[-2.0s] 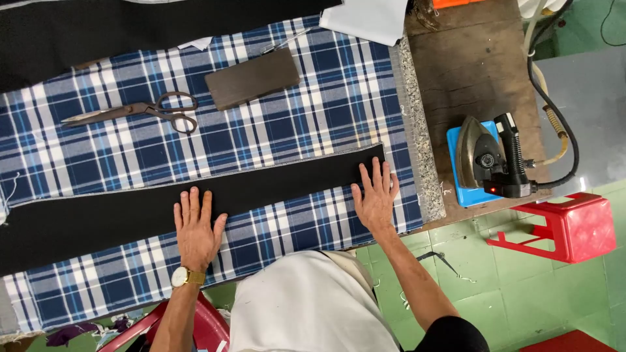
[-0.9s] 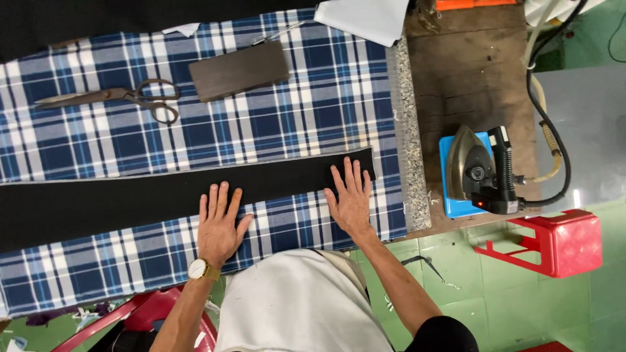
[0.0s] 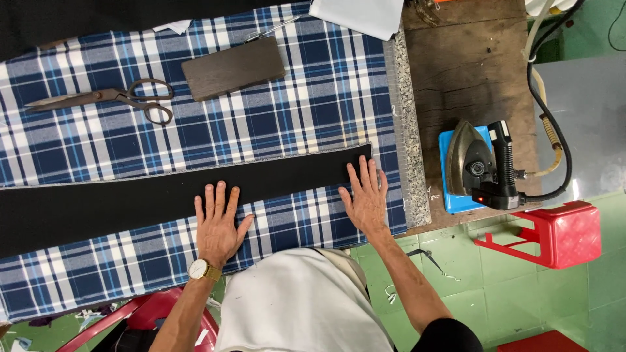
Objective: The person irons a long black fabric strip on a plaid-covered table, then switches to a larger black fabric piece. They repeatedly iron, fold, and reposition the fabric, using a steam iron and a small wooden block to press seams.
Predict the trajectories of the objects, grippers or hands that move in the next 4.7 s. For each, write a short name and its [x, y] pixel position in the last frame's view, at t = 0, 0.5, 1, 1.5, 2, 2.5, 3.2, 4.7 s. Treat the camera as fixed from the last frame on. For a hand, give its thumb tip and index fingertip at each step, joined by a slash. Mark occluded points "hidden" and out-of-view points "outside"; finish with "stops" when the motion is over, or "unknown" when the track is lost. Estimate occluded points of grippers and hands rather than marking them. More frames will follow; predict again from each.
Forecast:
steam iron: [481, 166] [481, 166] [478, 167] [464, 182] [300, 182] [372, 185] [306, 200] [187, 225]
left hand: [254, 216]/[237, 187] [254, 216]/[237, 187] [249, 216]/[234, 189] [248, 218]/[230, 191] [250, 216]/[231, 190] [246, 222]/[225, 193] [146, 249]/[123, 224] [128, 251]/[100, 224]
right hand: [339, 188]/[348, 164] [374, 174]/[384, 158] [486, 153]/[497, 142] [459, 159]/[474, 156] [270, 189]/[301, 185] [356, 190]/[371, 188] [286, 213]/[306, 197] [153, 242]/[190, 234]

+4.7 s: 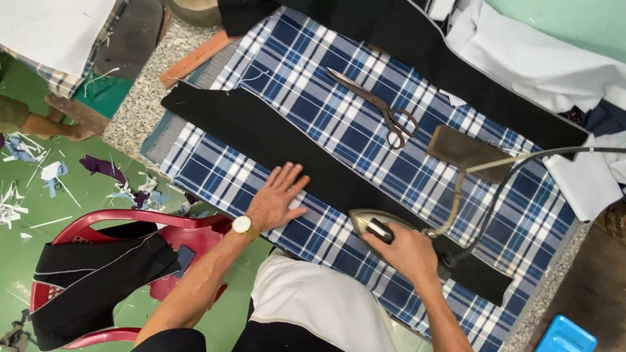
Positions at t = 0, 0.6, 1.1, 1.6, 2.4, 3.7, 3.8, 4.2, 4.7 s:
steam iron: [391, 238] [347, 207] [296, 175] [267, 151] [289, 154] [344, 192] [361, 204] [393, 224] [394, 228]
dark wooden block: [471, 154] [471, 154] [471, 154] [471, 154] [471, 154] [275, 140] [283, 164] [293, 178] [287, 174]
left hand: [310, 211]/[310, 178] [272, 178]/[267, 146] [240, 136]/[250, 118] [247, 109]/[259, 106] [425, 142]/[450, 107] [254, 154]/[268, 114] [261, 173]/[280, 137] [277, 176]/[296, 154] [279, 177]/[300, 155]
right hand: [364, 231]/[386, 245] [322, 212]/[343, 212] [268, 177]/[288, 177] [235, 154]/[257, 154] [245, 148]/[255, 170] [305, 201]/[324, 203] [331, 211]/[349, 214] [363, 230]/[379, 230] [360, 228]/[375, 221]

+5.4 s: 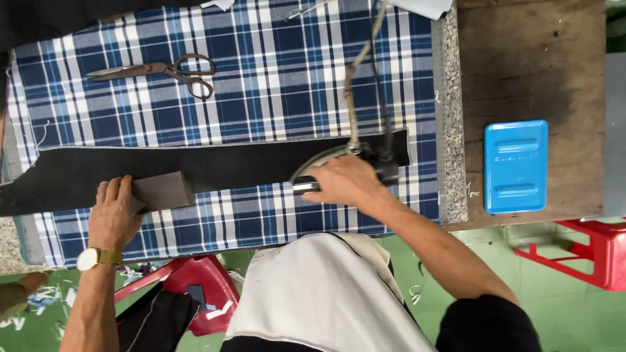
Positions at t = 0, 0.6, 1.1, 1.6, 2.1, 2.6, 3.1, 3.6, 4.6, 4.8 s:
steam iron: [340, 171] [390, 158] [414, 148] [423, 131] [411, 129] [217, 155] [64, 169] [150, 170] [518, 147] [530, 160]
dark wooden block: [149, 194] [277, 181] [299, 181] [373, 181] [370, 173] stops
left hand: [139, 215]/[128, 177] [266, 203]/[269, 166] [281, 203]/[285, 180] [353, 200]/[361, 178] [162, 213]/[151, 205] [140, 228]/[129, 221] [135, 231]/[128, 220] [140, 229]/[129, 220] [194, 195]/[183, 184] [292, 187]/[282, 166]
right hand: [303, 198]/[313, 181] [360, 173]/[381, 164] [387, 160]/[406, 149] [395, 147]/[415, 131] [388, 145]/[407, 120] [171, 188]/[190, 163] outside/[30, 175] [89, 207]/[124, 184] [513, 106]/[525, 139] [539, 118]/[549, 150]

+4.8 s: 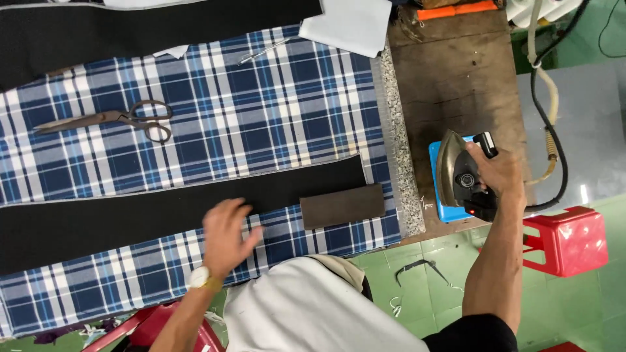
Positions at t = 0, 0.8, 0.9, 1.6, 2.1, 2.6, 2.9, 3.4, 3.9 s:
long black fabric strip: [132, 219] [132, 219] [132, 219] [158, 211] [165, 209] [160, 232] [160, 240] [154, 245] [162, 245]
dark wooden block: [342, 206] [322, 166] [305, 142] [269, 119] stops
left hand: [261, 227]/[249, 207] [314, 187]/[313, 162] [296, 167]/[296, 145] [224, 226]/[213, 214] [59, 264]/[37, 248] outside outside [113, 246]/[84, 229] [186, 245]/[163, 217]
right hand: [469, 144]/[481, 170] [379, 183]/[375, 180] [367, 192]/[364, 187] [360, 177]/[357, 178] [389, 150]/[385, 144] [415, 166]/[416, 169] [342, 190]/[345, 186] [287, 202]/[310, 184] [273, 217]/[312, 185]

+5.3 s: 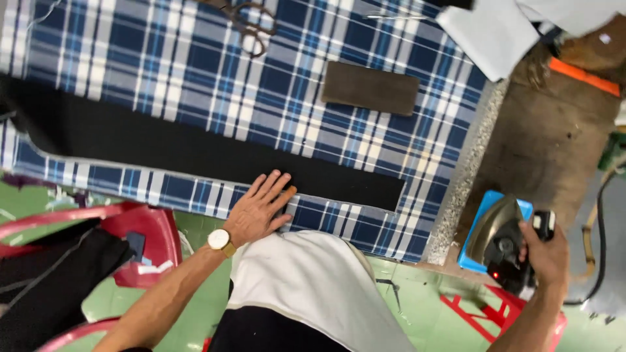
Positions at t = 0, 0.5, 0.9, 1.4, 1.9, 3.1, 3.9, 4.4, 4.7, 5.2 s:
long black fabric strip: [171, 150] [171, 150] [171, 150] [171, 150] [171, 150] [162, 139] [181, 140] [174, 143] stops
steam iron: [509, 244] [430, 213] [324, 177] [387, 194] [319, 175] [163, 148] [162, 150] [151, 149] [133, 142] [62, 110]
left hand: [290, 216]/[294, 186] [287, 210]/[287, 183] [287, 214]/[286, 185] [278, 219]/[278, 187] [193, 193]/[178, 164] outside outside [86, 171]/[75, 148] [95, 178]/[82, 152] [94, 177]/[79, 151]
right hand: [525, 223]/[531, 231] [413, 201]/[435, 185] [290, 184]/[303, 163] [371, 187]/[388, 166] [298, 174]/[317, 147] [124, 161]/[149, 133] [121, 161]/[149, 133] [111, 162]/[143, 133] [90, 151]/[120, 123] outside/[32, 89]

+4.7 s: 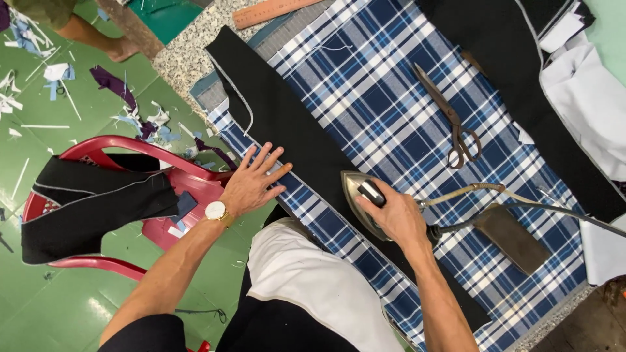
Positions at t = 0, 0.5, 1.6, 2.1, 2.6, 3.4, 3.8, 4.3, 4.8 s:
steam iron: [379, 205] [335, 146] [440, 276] [467, 321] [486, 326] [495, 330] [472, 306] [444, 285] [488, 326]
left hand: [288, 187]/[294, 164] [288, 186]/[293, 162] [291, 189]/[297, 165] [353, 244]/[365, 223] [402, 289]/[416, 268] [407, 295]/[421, 275] [395, 286]/[407, 263] [374, 274]/[387, 252] [420, 310]/[433, 288]
right hand: [355, 199]/[371, 182] [308, 131]/[326, 119] [414, 279]/[419, 276] [456, 319]/[464, 310] [475, 318]/[487, 309] [479, 325]/[488, 313] [453, 308]/[459, 293] [420, 287]/[425, 272] [472, 326]/[479, 312]

